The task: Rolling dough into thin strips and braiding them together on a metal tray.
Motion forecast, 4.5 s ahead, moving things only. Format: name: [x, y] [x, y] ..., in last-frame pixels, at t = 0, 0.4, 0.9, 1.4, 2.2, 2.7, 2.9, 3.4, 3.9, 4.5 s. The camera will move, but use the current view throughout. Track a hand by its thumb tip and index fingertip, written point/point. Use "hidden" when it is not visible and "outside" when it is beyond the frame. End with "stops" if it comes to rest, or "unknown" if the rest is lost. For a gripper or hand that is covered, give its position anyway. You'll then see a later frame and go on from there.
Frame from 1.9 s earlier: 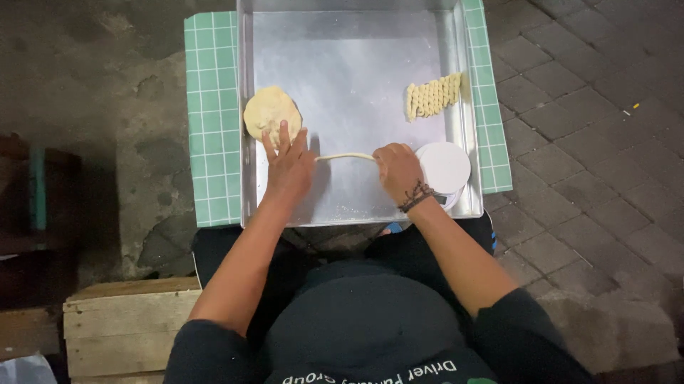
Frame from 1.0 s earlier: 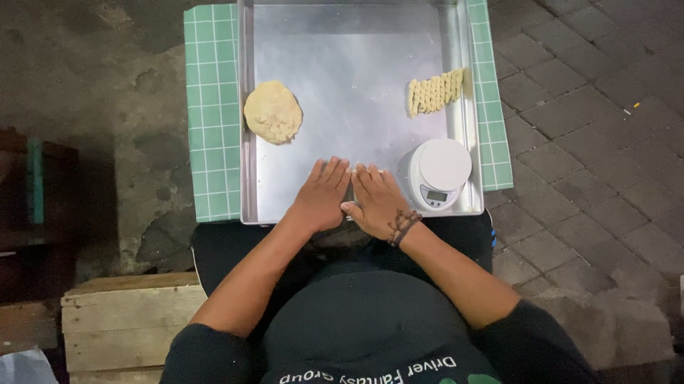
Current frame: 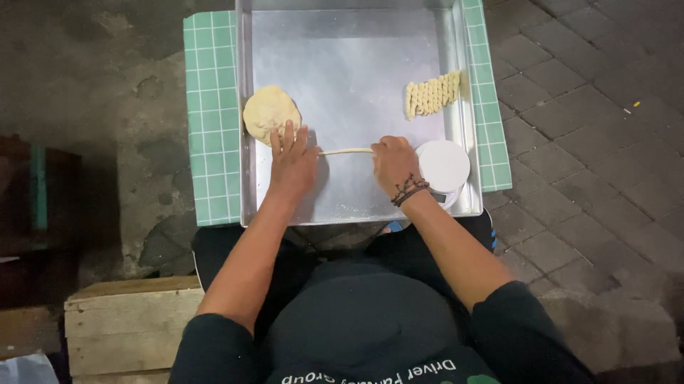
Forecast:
thin dough strip: [345, 150] [343, 162] [346, 177] [342, 181] [344, 178] [341, 186] stops
left hand: [315, 160]/[316, 149] [331, 182]/[328, 189] [324, 185]/[328, 182] [321, 174]/[322, 168] [342, 178]/[340, 183] [349, 192]/[344, 183] [349, 190]/[345, 184] [345, 194]/[343, 186] [345, 195]/[344, 190] [341, 193]/[343, 184]
right hand: [373, 158]/[373, 149] [358, 172]/[359, 170] [354, 168]/[355, 163] [344, 170]/[341, 165] [349, 178]/[344, 169] [354, 187]/[347, 183] [355, 186]/[348, 181] [355, 186]/[353, 181] [353, 189]/[342, 185] [349, 187]/[347, 184]

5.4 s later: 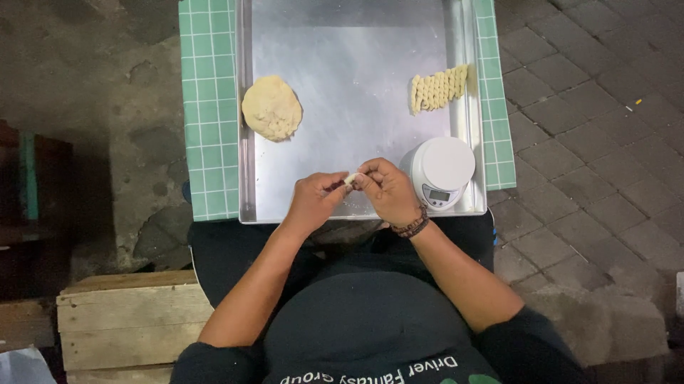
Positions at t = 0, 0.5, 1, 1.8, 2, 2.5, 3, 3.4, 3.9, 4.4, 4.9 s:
thin dough strip: [351, 178] [351, 176] [350, 178] [354, 177] [353, 178] [353, 177] [356, 176] [354, 177] [358, 179] [372, 170] [396, 123]
left hand: [348, 188]/[347, 176] [346, 184]/[344, 178] [348, 188]/[347, 175] [344, 191]/[349, 183] [344, 188]/[349, 182] [349, 188]/[350, 181] [348, 191]/[347, 181] [340, 184]/[342, 176] [339, 184]/[346, 177] [355, 181]/[359, 178] [383, 141]/[389, 140]
right hand: [357, 174]/[357, 171] [354, 173]/[355, 170] [359, 173]/[357, 170] [366, 169]/[365, 168] [365, 168]/[364, 168] [368, 169]/[366, 169] [374, 168]/[372, 168] [374, 166]/[374, 159] [376, 162]/[377, 178] [384, 143]/[391, 170] [398, 93]/[416, 114]

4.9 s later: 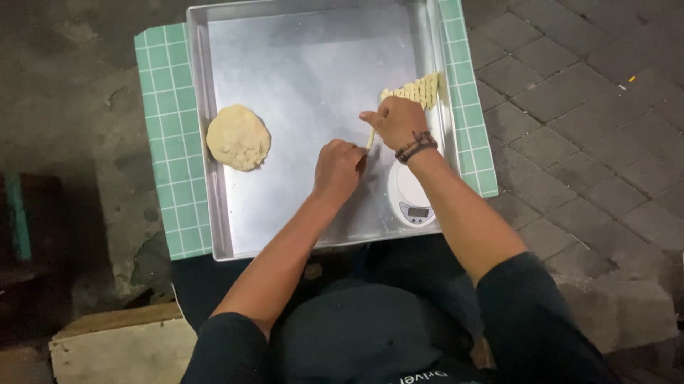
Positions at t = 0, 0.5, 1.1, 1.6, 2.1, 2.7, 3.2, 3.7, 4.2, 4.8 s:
thin dough strip: [371, 139] [382, 118] [381, 111] [377, 111] stops
small dough piece: hidden hidden hidden hidden hidden hidden [254, 159] [258, 165] [319, 202] [419, 182]
left hand: [357, 160]/[364, 158] [369, 135]/[374, 132] [372, 135]/[378, 130] [363, 153]/[365, 149] [216, 169]/[211, 163] [217, 183]/[215, 142] [228, 177]/[236, 146] [236, 177]/[247, 156] [243, 175]/[246, 155] [237, 179]/[234, 143]
right hand: [367, 111]/[387, 132] [366, 90]/[383, 98] [376, 83]/[382, 89] [373, 124]/[371, 103] [344, 161]/[341, 155] [244, 173]/[246, 157] [259, 166]/[259, 156] [260, 173]/[259, 163] [326, 199]/[320, 192] [421, 179]/[421, 177]

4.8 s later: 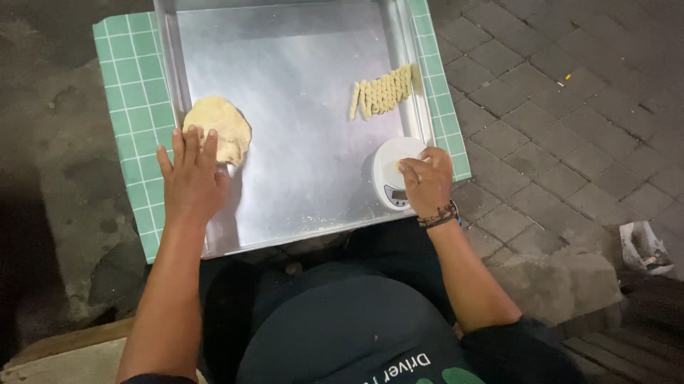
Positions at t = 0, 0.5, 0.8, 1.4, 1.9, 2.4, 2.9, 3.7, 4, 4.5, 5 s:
left hand: [219, 173]/[214, 135] [217, 172]/[210, 135] [222, 175]/[217, 141] [225, 173]/[225, 151] [268, 168]/[267, 144] [335, 224]/[312, 155] [376, 281]/[381, 192] [371, 248]/[361, 163] [390, 276]/[394, 189] [369, 241]/[362, 167] [377, 252]/[365, 177]
right hand: [403, 164]/[403, 162] [415, 166]/[407, 157] [395, 165]/[399, 156] [408, 159]/[410, 150] [300, 201]/[284, 201] [362, 172]/[315, 139] [367, 161]/[314, 139] [374, 159]/[326, 139] [372, 160]/[321, 142] [363, 169]/[311, 157] [367, 163]/[316, 149]

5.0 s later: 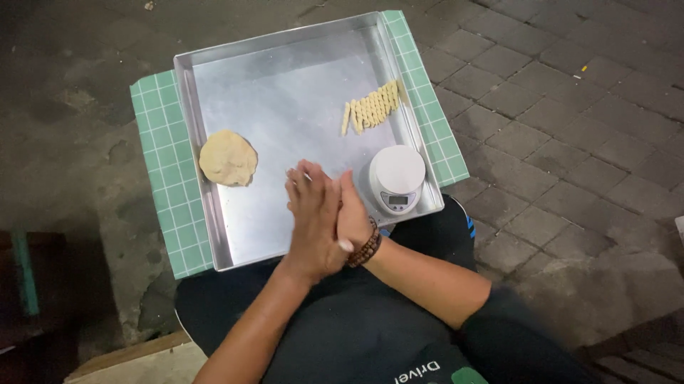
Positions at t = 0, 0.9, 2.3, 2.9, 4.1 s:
left hand: [356, 247]/[338, 180] [354, 258]/[345, 186] [349, 255]/[341, 185] [331, 231]/[313, 171] [340, 240]/[325, 178]
right hand: [349, 170]/[303, 163] [334, 177]/[290, 173] [338, 176]/[288, 179] [332, 175]/[291, 178] [343, 162]/[299, 162]

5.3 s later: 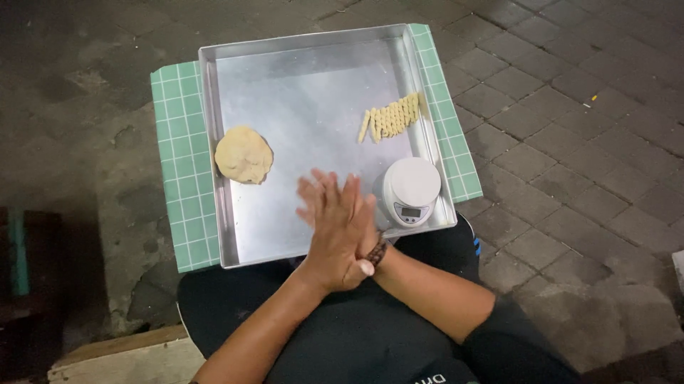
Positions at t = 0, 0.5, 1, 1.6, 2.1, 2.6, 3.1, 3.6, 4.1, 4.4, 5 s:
left hand: [378, 273]/[376, 197] [360, 249]/[363, 184] [353, 236]/[337, 170] [366, 264]/[363, 188] [353, 234]/[341, 170] [374, 260]/[366, 181] [372, 263]/[371, 189] [355, 236]/[348, 170] [374, 262]/[368, 189] [357, 237]/[343, 169] [369, 234]/[359, 181]
right hand: [364, 175]/[314, 172] [363, 173]/[316, 167] [360, 172]/[312, 169] [356, 175]/[310, 165] [359, 183]/[308, 178] [369, 173]/[319, 162] [364, 176]/[320, 165] [349, 177]/[304, 176] [370, 173]/[320, 162] [372, 182]/[322, 173] [351, 183]/[305, 176]

